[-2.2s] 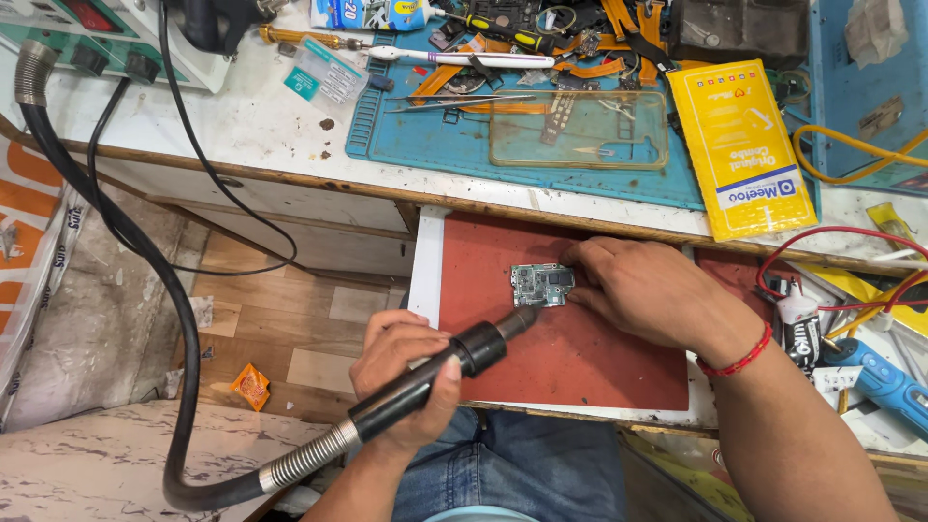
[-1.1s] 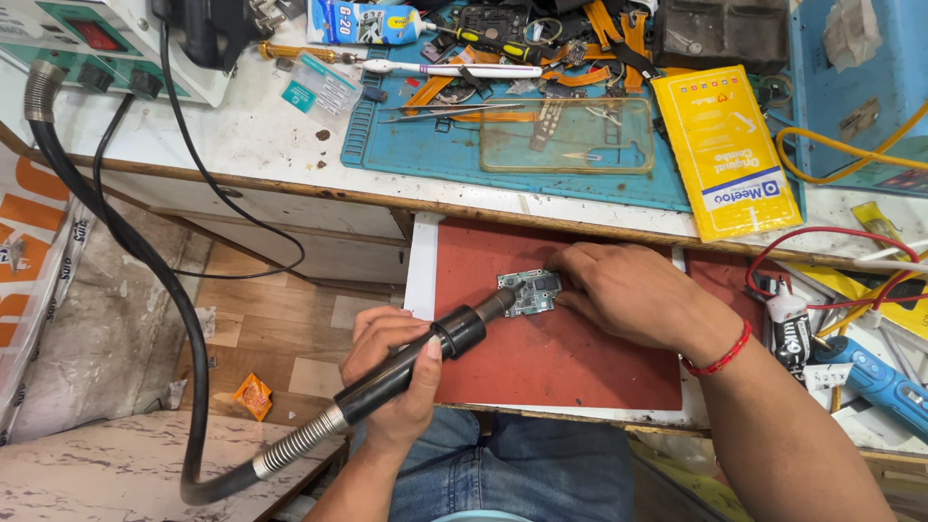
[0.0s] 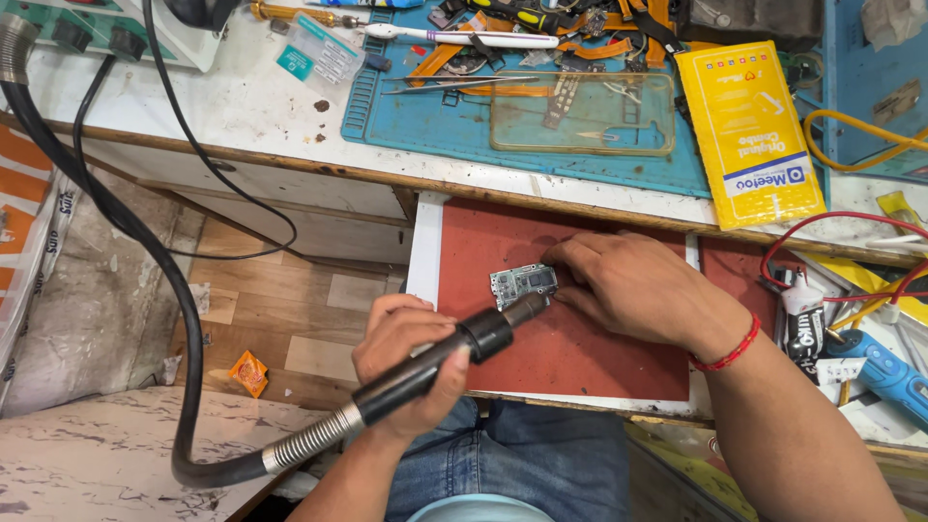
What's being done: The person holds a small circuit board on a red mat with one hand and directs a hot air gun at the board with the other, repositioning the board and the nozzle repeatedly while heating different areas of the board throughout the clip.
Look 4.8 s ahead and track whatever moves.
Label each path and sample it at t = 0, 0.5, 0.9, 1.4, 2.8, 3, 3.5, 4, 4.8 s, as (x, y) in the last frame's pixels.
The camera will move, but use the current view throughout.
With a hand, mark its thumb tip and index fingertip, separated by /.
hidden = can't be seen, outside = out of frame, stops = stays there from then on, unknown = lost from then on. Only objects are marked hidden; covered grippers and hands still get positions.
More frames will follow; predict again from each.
black hot air gun: (435, 362) (436, 363) (415, 344) (417, 351) (433, 368) (431, 364) (433, 362) (427, 345) (418, 366)
small circuit board: (523, 286) (522, 284) (521, 287) (524, 288) (538, 286) stops
left hand: (461, 341)/(444, 328) (456, 342)/(440, 327) (447, 331)/(431, 319) (448, 335)/(434, 325) (454, 345)/(442, 335) (452, 344)/(441, 331) (455, 344)/(442, 336) (460, 333)/(443, 321) (438, 345)/(429, 335)
right hand: (562, 297)/(551, 257) (561, 297)/(550, 257) (562, 298)/(550, 259) (562, 297)/(552, 259) (577, 299)/(569, 261) (577, 303)/(571, 265) (579, 307)/(575, 264) (577, 306)/(577, 266) (555, 326)/(534, 257)

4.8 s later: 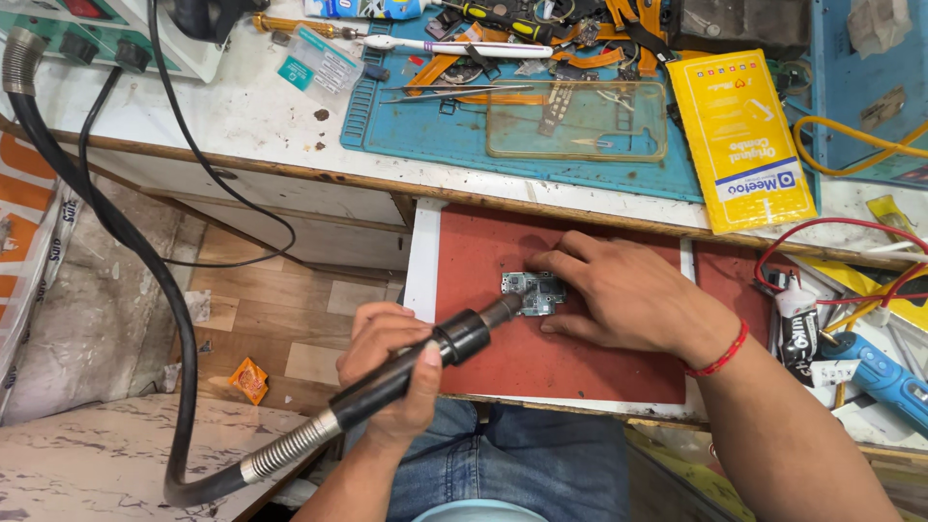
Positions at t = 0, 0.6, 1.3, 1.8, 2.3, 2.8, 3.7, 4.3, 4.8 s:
black hot air gun: (413, 367) (401, 362) (406, 356) (412, 368) (418, 363) (388, 421) (422, 396) (417, 389) (430, 358)
small circuit board: (534, 291) (544, 287) (544, 287) (542, 290) (538, 291) (543, 342) (586, 335) (560, 311) (562, 283)
left hand: (433, 346)/(425, 336) (427, 340)/(420, 333) (431, 333)/(421, 326) (439, 346)/(429, 339) (445, 348)/(430, 332) (417, 410)/(416, 380) (443, 377)/(441, 366) (443, 369)/(432, 348) (460, 348)/(449, 316)
right hand: (550, 328)/(529, 259) (561, 313)/(551, 265) (560, 313)/(550, 264) (561, 315)/(540, 264) (568, 312)/(549, 259) (580, 368)/(572, 313) (618, 348)/(616, 304) (596, 322)/(594, 274) (592, 305)/(598, 261)

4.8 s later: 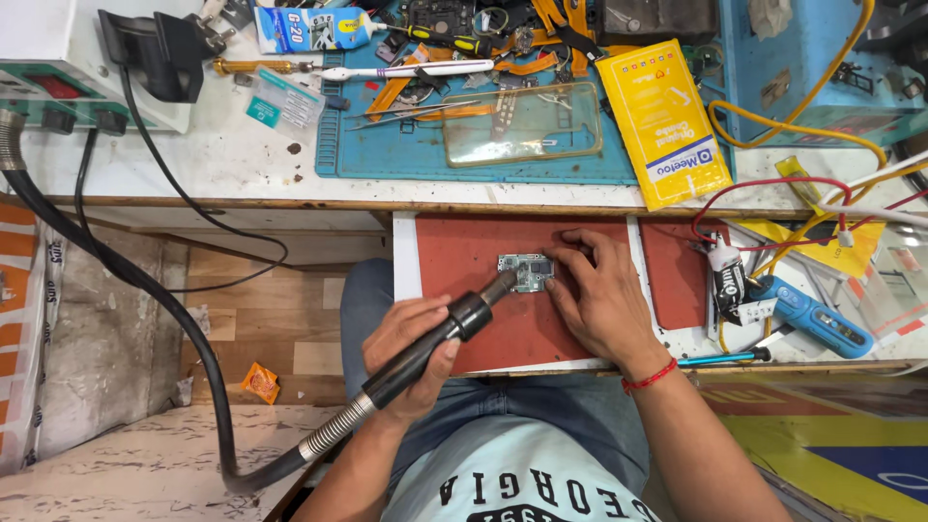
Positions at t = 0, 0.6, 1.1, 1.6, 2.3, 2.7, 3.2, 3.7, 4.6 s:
black hot air gun: (429, 348) (418, 344) (412, 358) (423, 351) (436, 359) (420, 349) (426, 354) (424, 351) (443, 357)
small circuit board: (525, 271) (523, 268) (523, 278) (518, 278) (512, 272) (507, 270) (516, 284) (513, 287) (522, 277)
left hand: (450, 337)/(439, 314) (447, 333)/(432, 313) (437, 346)/(426, 323) (447, 344)/(435, 321) (459, 351)/(448, 317) (446, 344)/(435, 313) (458, 352)/(442, 321) (449, 353)/(438, 323) (472, 353)/(456, 321)
right hand: (551, 285)/(550, 250) (550, 280)/(546, 245) (551, 288)/(549, 254) (548, 287)/(545, 254) (541, 279)/(538, 246) (538, 280)/(534, 244) (544, 292)/(538, 257) (540, 298)/(535, 262) (549, 289)/(547, 253)

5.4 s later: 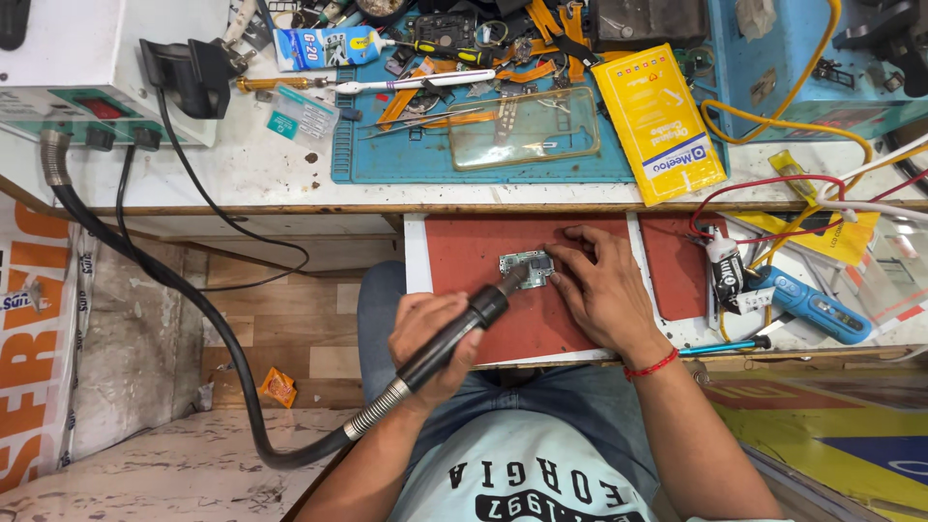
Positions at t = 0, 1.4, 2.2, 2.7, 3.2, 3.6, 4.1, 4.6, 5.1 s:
black hot air gun: (452, 336) (441, 330) (438, 333) (433, 351) (432, 358) (420, 350) (435, 358) (438, 338) (434, 328)
left hand: (480, 332)/(467, 305) (466, 331)/(455, 304) (466, 332)/(451, 308) (451, 338)/(438, 316) (447, 344)/(437, 325) (440, 337)/(428, 320) (451, 342)/(438, 322) (464, 333)/(449, 314) (462, 330)/(449, 310)

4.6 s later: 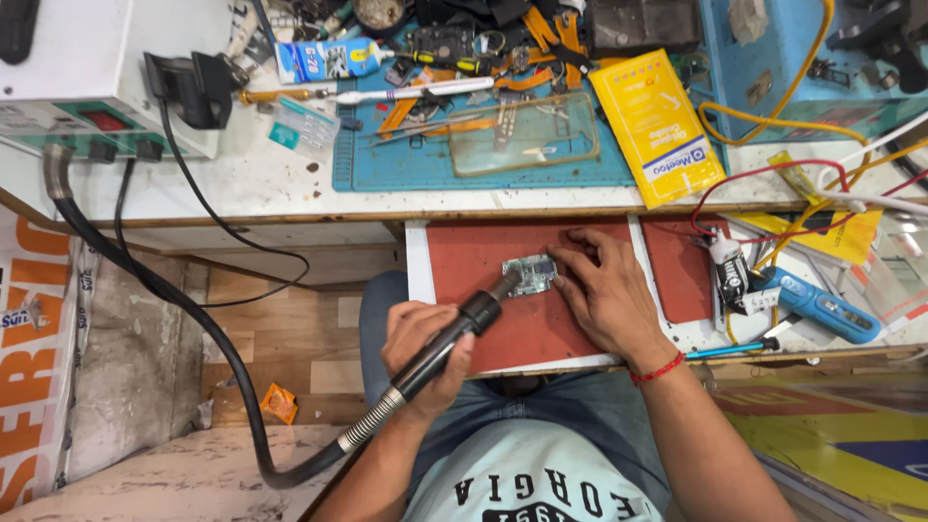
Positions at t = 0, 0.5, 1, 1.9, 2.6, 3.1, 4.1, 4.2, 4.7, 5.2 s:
black hot air gun: (447, 342) (442, 332) (441, 336) (455, 342) (437, 334) (431, 331) (429, 336) (444, 350) (439, 355) (450, 348)
left hand: (473, 337)/(457, 318) (471, 333)/(457, 313) (468, 335)/(452, 314) (477, 337)/(460, 316) (460, 330)/(447, 313) (459, 329)/(444, 310) (453, 331)/(439, 316) (458, 337)/(445, 321) (452, 340)/(442, 326) (469, 339)/(455, 319)
right hand: (557, 282)/(552, 248) (552, 278)/(544, 247) (555, 277)/(542, 248) (549, 281)/(542, 250) (552, 284)/(542, 252) (548, 280)/(538, 250) (546, 275)/(540, 245) stops

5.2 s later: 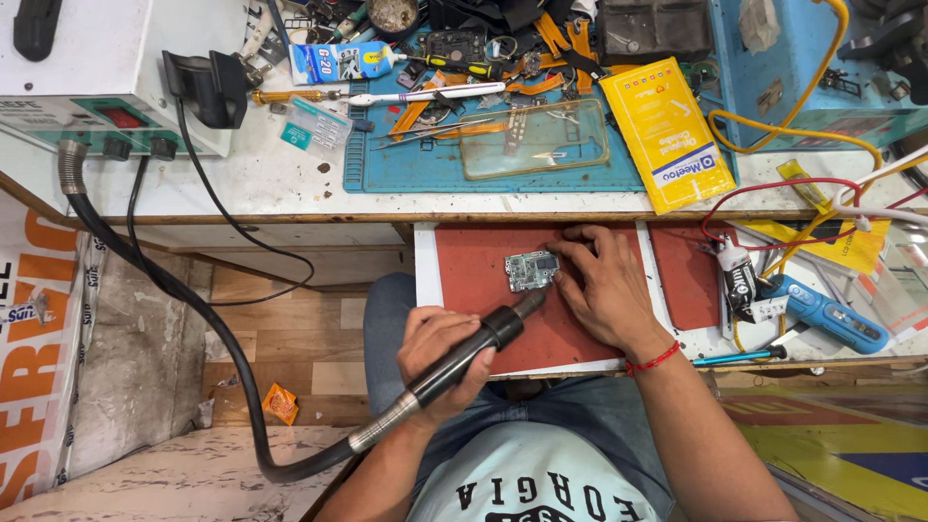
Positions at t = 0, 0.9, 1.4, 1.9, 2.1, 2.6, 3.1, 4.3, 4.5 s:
black hot air gun: (465, 354) (448, 361) (451, 356) (441, 348) (437, 348) (434, 349) (432, 347) (444, 351) (450, 361)
left hand: (485, 345)/(471, 324) (464, 344)/(450, 330) (468, 342)/(456, 329) (460, 336)/(449, 324) (462, 337)/(449, 328) (461, 337)/(450, 328) (455, 338)/(444, 328) (464, 340)/(452, 328) (466, 345)/(454, 333)

